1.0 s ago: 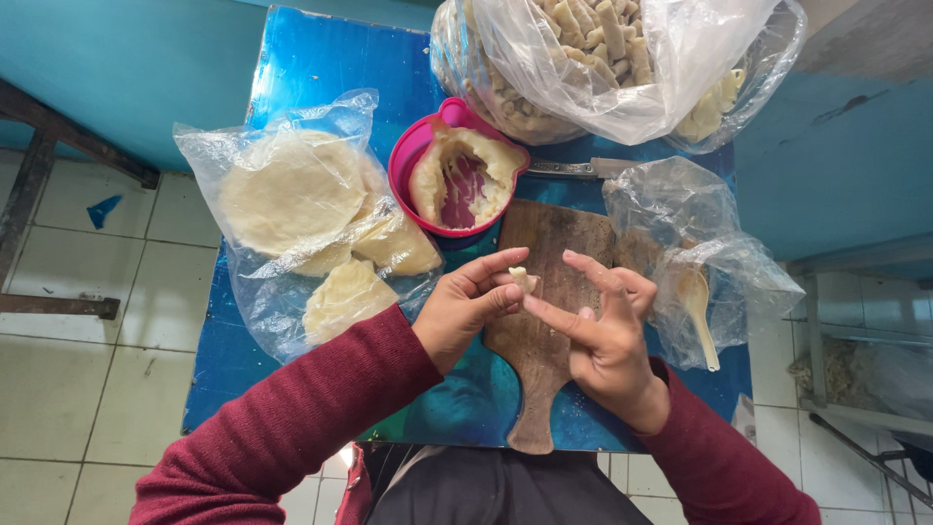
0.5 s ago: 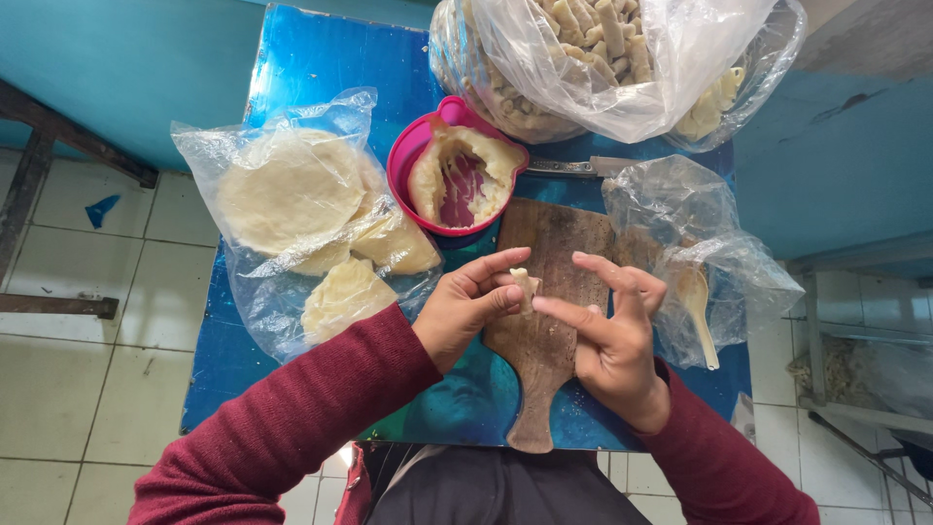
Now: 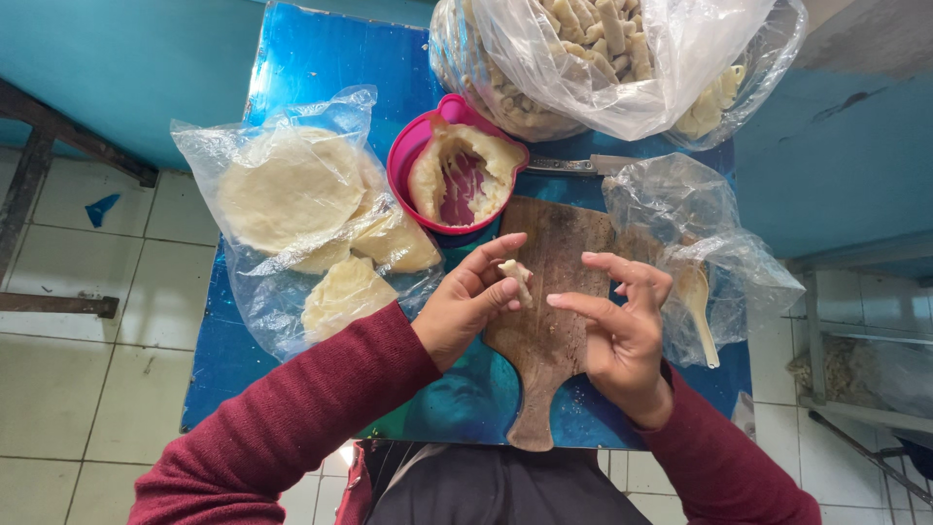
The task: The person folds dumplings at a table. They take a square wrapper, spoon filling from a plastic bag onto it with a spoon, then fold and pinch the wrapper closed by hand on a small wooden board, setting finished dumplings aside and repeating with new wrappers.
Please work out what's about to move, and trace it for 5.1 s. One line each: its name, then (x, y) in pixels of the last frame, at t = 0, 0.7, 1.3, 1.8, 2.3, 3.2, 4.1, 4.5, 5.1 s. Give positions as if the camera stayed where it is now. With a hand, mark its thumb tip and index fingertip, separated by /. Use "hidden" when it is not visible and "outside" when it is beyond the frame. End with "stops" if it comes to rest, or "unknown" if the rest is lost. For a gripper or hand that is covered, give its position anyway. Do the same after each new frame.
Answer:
small rolled dumpling: (518, 280) (513, 275) (508, 266) (521, 247) hidden hidden hidden hidden hidden
thin pale dough wrapper: (347, 298) (347, 298) (347, 298) (347, 298) hidden hidden (351, 287) (419, 282) (541, 258)
clear plastic bag of wrappers: (308, 225) (308, 225) (308, 225) (308, 225) (308, 225) (317, 216) (329, 209) (329, 203) (318, 223)
left hand: (514, 286)/(522, 239) (518, 293)/(519, 232) (505, 283)/(514, 244) (499, 251)/(517, 231) (592, 19)/(599, 4) (354, 247)/(363, 215) (341, 253)/(343, 224) (341, 236)/(346, 217) outside
right hand: (598, 319)/(553, 302) (573, 317)/(533, 282) (569, 314)/(521, 282) (545, 297)/(507, 277) (535, 286)/(505, 261) (414, 304)/(378, 285) (390, 274)/(380, 265) (472, 254)/(465, 246) (579, 239)/(587, 222)

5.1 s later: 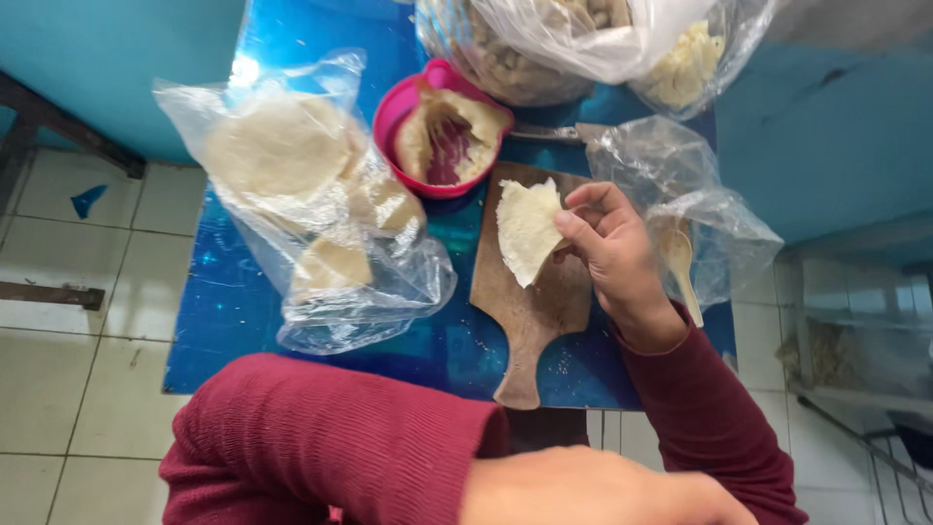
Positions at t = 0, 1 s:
thin pale dough wrapper: (528, 227) (532, 252)
left hand: outside (507, 235)/(531, 219)
right hand: (566, 217)/(574, 200) (570, 234)/(553, 218)

